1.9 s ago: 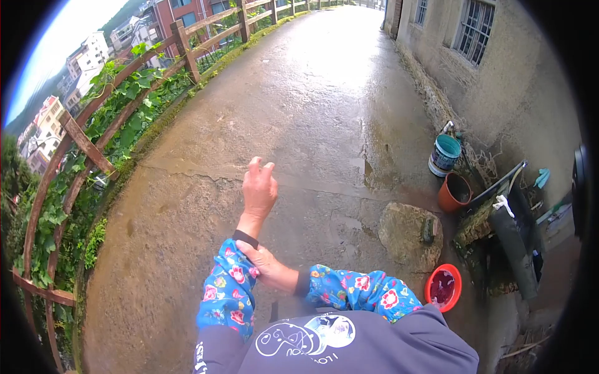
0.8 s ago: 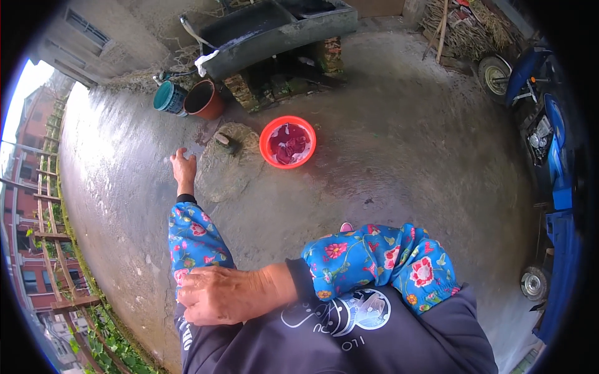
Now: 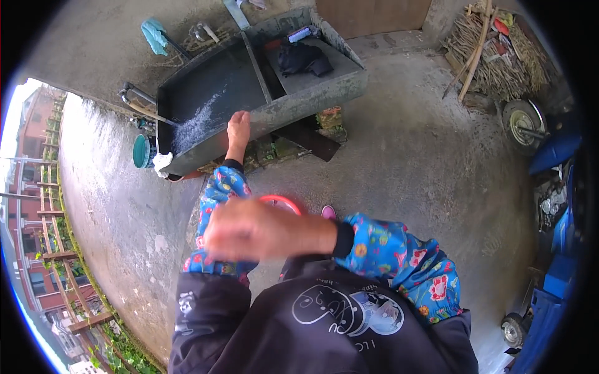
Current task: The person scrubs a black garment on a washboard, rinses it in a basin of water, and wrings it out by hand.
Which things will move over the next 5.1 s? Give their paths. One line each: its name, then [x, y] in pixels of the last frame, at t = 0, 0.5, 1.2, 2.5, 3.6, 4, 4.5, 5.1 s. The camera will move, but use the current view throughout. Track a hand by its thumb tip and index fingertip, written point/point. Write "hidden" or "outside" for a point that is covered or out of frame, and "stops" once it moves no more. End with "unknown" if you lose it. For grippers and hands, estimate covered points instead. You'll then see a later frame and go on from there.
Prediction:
black garment: [303, 59] [297, 44] [300, 61] [297, 61] [293, 58] [291, 59] [283, 55] [292, 55]
left hand: [246, 112]/[246, 113] [281, 58]/[271, 63] [298, 66]/[295, 70] [296, 68]/[292, 73] [303, 66]/[299, 69] [293, 72]/[291, 74] [293, 72]/[285, 75] [305, 73]/[296, 72]
right hand: [215, 253]/[216, 249] [283, 44]/[285, 42] [298, 71]/[297, 74] [300, 67]/[296, 69] [307, 68]/[303, 67] [298, 68]/[294, 69] [291, 66]/[286, 66] [302, 70]/[299, 70]

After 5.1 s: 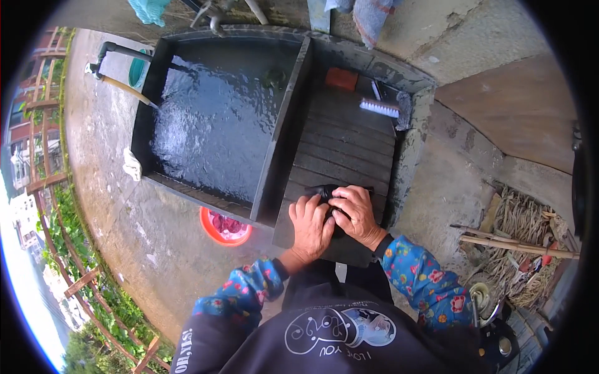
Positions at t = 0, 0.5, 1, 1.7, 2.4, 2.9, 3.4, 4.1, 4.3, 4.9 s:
black garment: [331, 208] [332, 203] [335, 193] [335, 173] [350, 219] [372, 203] [365, 124] [389, 157] [376, 215] [278, 126]
left hand: [331, 211]/[326, 197] [331, 220]/[324, 203] [331, 182]/[328, 178] [307, 147]/[307, 149] [304, 233]/[290, 226] [299, 164]/[268, 132] unknown
right hand: [333, 205]/[332, 195] [332, 223]/[333, 205] [336, 172]/[337, 175] [340, 131]/[336, 144] [361, 200]/[357, 188] [421, 164]/[400, 162] [399, 54]/[397, 20] unknown

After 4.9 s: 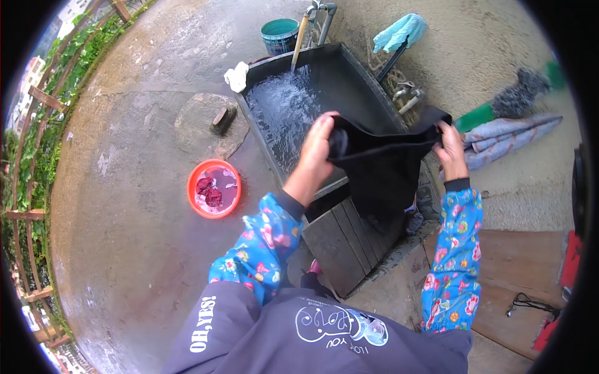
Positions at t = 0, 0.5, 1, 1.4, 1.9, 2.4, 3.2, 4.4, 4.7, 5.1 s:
black garment: [384, 170] [338, 156] [341, 161] [369, 172] [465, 188] [494, 233] [371, 227] [350, 255] [347, 248] [355, 234]
left hand: [330, 121]/[336, 115] [317, 159]/[297, 142] [311, 157]/[311, 154] [340, 135]/[343, 129] [421, 192]/[421, 120] [433, 183]/[433, 178] [370, 209]/[380, 204] [359, 236]/[361, 232] [354, 234]/[352, 229] [362, 220]/[356, 216]
right hand: [436, 120]/[433, 116] [327, 126]/[335, 132] [352, 118]/[349, 123] [390, 133]/[390, 127] [514, 119]/[510, 111] [540, 267]/[545, 257] [374, 251]/[382, 229] [364, 229]/[363, 228] [361, 228]/[360, 228] [362, 216]/[362, 215]

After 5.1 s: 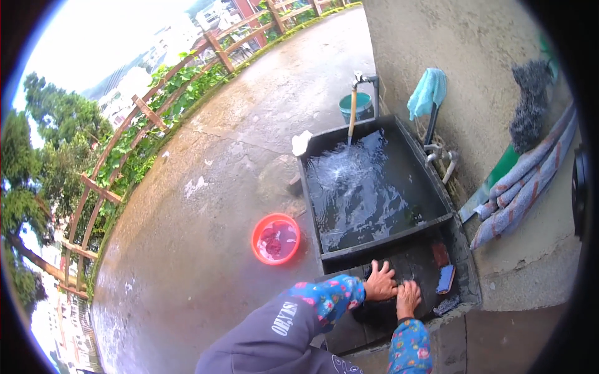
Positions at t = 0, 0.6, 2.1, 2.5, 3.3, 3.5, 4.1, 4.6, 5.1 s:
black garment: [386, 304] [384, 311] [375, 308] [392, 288] [372, 317] [389, 292] [387, 296] [385, 298] [385, 303]
left hand: [395, 290]/[391, 285] [393, 300]/[391, 295] [388, 294]/[388, 291] [401, 275]/[402, 271] [374, 308]/[376, 306] [401, 269]/[399, 266] [397, 276]/[395, 273] [398, 278]/[397, 276] [400, 282]/[399, 279]
right hand: [399, 288]/[401, 288] [400, 297]/[398, 295] [388, 299]/[391, 296] [403, 279]/[404, 278] [381, 307]/[382, 306] [405, 273]/[403, 278] [399, 277]/[398, 280] [402, 281]/[401, 283] [403, 285]/[403, 286]

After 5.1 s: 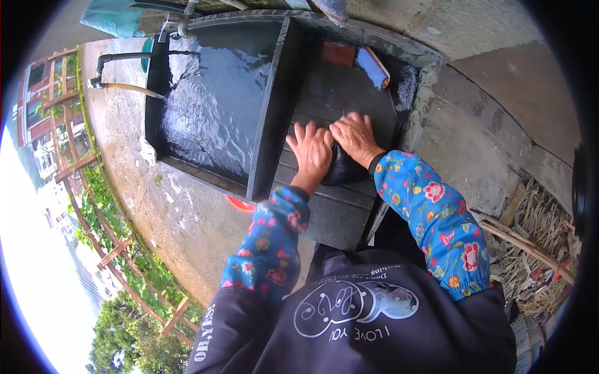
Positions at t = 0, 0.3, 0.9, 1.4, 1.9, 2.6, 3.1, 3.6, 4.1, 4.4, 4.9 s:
black garment: [341, 164] [340, 197] [343, 157] [344, 154] [343, 153] [343, 166] [333, 169] [333, 167] [332, 173] [340, 207] [341, 209]
left hand: [327, 135]/[324, 132] [335, 180]/[333, 175] [334, 137]/[330, 132] [338, 135]/[333, 133] [336, 137]/[330, 136] [325, 148]/[320, 144] [316, 147]/[312, 142] [314, 138]/[311, 134] [316, 150]/[313, 142] [335, 196]/[332, 190] [340, 212]/[339, 204]
right hand: [334, 131]/[337, 129] [337, 177]/[339, 171] [339, 131]/[339, 131] [340, 131]/[343, 132] [338, 131]/[342, 134] [333, 141]/[332, 137] [325, 146]/[324, 142] [325, 141]/[327, 137] [320, 141]/[324, 138] [336, 194]/[336, 189] [341, 211]/[341, 201]

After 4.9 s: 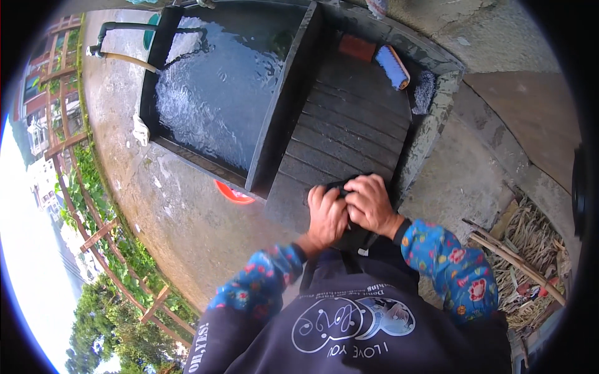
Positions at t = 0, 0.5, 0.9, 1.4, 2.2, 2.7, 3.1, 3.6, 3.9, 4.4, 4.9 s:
black garment: [348, 206] [343, 201] [338, 179] [341, 178] [354, 164] [352, 168] [356, 168] [268, 371] [307, 294] [133, 113] hidden
left hand: [347, 209]/[346, 200] [337, 204]/[337, 195] [333, 164]/[326, 146] [340, 181]/[342, 172] [351, 133]/[352, 135] [311, 170]/[300, 164] [296, 203]/[289, 194] [247, 226]/[132, 148] [57, 228]/[50, 215] unknown
right hand: [348, 207]/[349, 197] [341, 209]/[344, 200] [338, 166]/[347, 147] [349, 182]/[349, 177] [361, 139]/[361, 143] [398, 125]/[396, 122] [517, 149]/[512, 117] unknown

